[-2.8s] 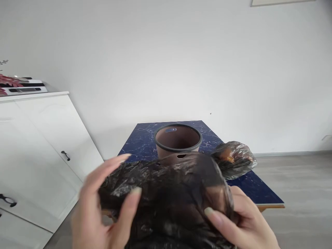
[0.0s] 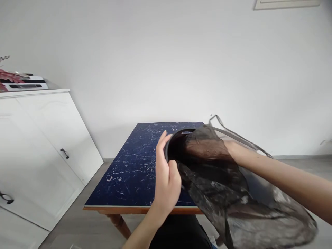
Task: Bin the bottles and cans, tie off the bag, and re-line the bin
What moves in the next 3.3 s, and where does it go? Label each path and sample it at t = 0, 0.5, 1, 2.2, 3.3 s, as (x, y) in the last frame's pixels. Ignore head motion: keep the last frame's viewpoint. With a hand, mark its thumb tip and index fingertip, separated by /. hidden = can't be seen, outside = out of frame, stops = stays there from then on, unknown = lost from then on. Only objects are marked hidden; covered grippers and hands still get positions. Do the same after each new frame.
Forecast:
empty black plastic bin liner: hidden (185, 134) (180, 126) (171, 145) (163, 148)
mauve waste bin with dark rim: (177, 151) (168, 163) (164, 162) (164, 171) (164, 171)
left hand: (169, 159)/(171, 137) (150, 144)/(146, 129) (154, 127)/(162, 115) (140, 120)/(155, 124) (148, 151)/(147, 149)

